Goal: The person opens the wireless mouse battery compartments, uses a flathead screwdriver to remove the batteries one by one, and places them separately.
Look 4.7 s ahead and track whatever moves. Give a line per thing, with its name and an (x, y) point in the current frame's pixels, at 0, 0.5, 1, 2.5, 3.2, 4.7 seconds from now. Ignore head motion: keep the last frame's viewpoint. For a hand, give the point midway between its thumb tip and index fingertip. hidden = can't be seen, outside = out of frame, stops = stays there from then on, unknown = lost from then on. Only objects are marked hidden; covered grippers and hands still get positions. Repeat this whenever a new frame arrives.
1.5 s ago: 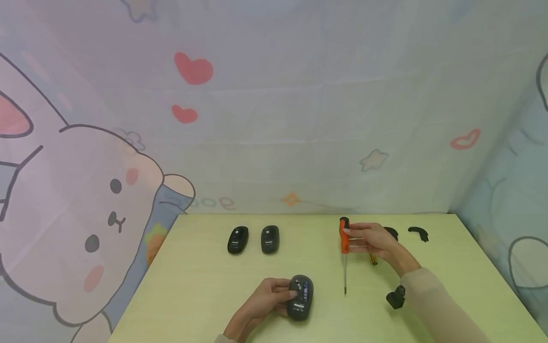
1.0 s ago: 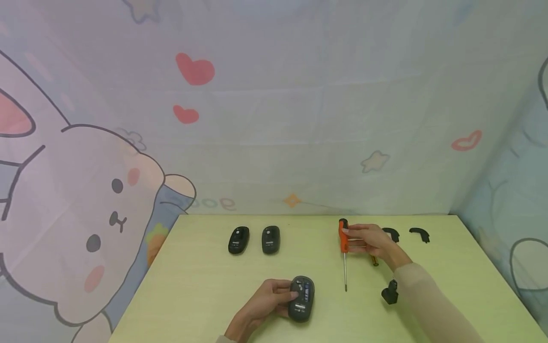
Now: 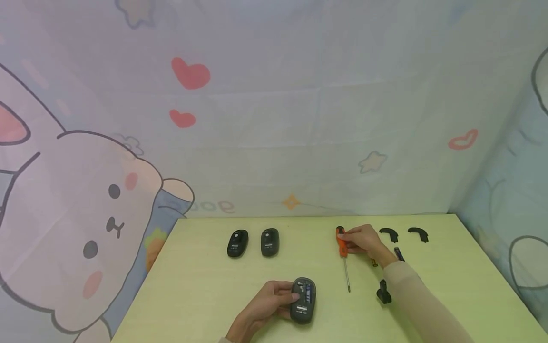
dark gray wireless mouse: (303, 300) (303, 300) (303, 296) (306, 289) stops
blue AA battery: (308, 294) (308, 294) (309, 289) (312, 282) (309, 284) (314, 283)
right hand: (335, 232) (338, 232) (335, 228) (306, 271) (304, 275) (307, 276)

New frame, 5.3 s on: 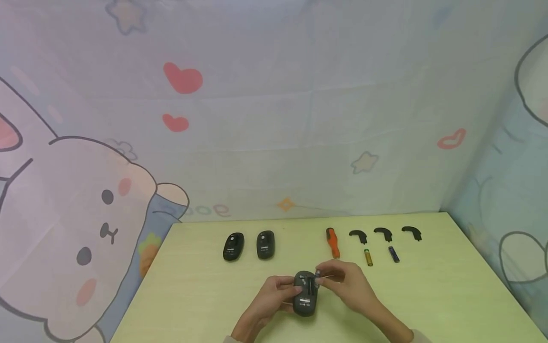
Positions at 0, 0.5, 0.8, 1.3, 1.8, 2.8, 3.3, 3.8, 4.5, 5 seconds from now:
blue AA battery: (318, 279) (336, 267) (351, 258) (374, 257) (401, 249) (419, 249) stops
right hand: (311, 268) (329, 257) (344, 250) (366, 247) (391, 240) (407, 242) (407, 245) (409, 243) stops

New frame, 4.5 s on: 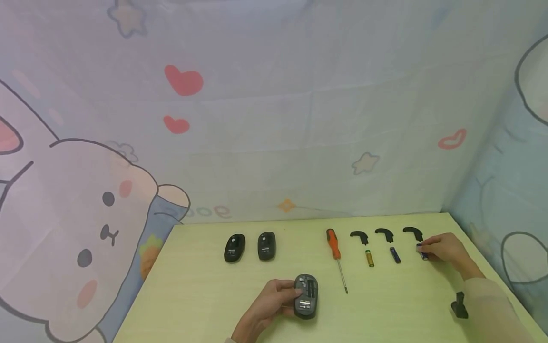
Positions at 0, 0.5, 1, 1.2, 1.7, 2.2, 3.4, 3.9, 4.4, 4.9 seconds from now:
dark gray wireless mouse: (306, 296) (305, 296) (306, 293) (305, 292) (305, 289) (305, 288) (304, 278) (304, 260) (302, 248) (302, 244)
left hand: (301, 280) (300, 279) (300, 277) (300, 276) (299, 273) (299, 273) (298, 263) (295, 251) (292, 241) (292, 238)
right hand: (410, 242) (411, 239) (396, 232) (382, 234) (351, 248) (321, 269) (306, 269) (307, 251) (306, 239) (306, 236)

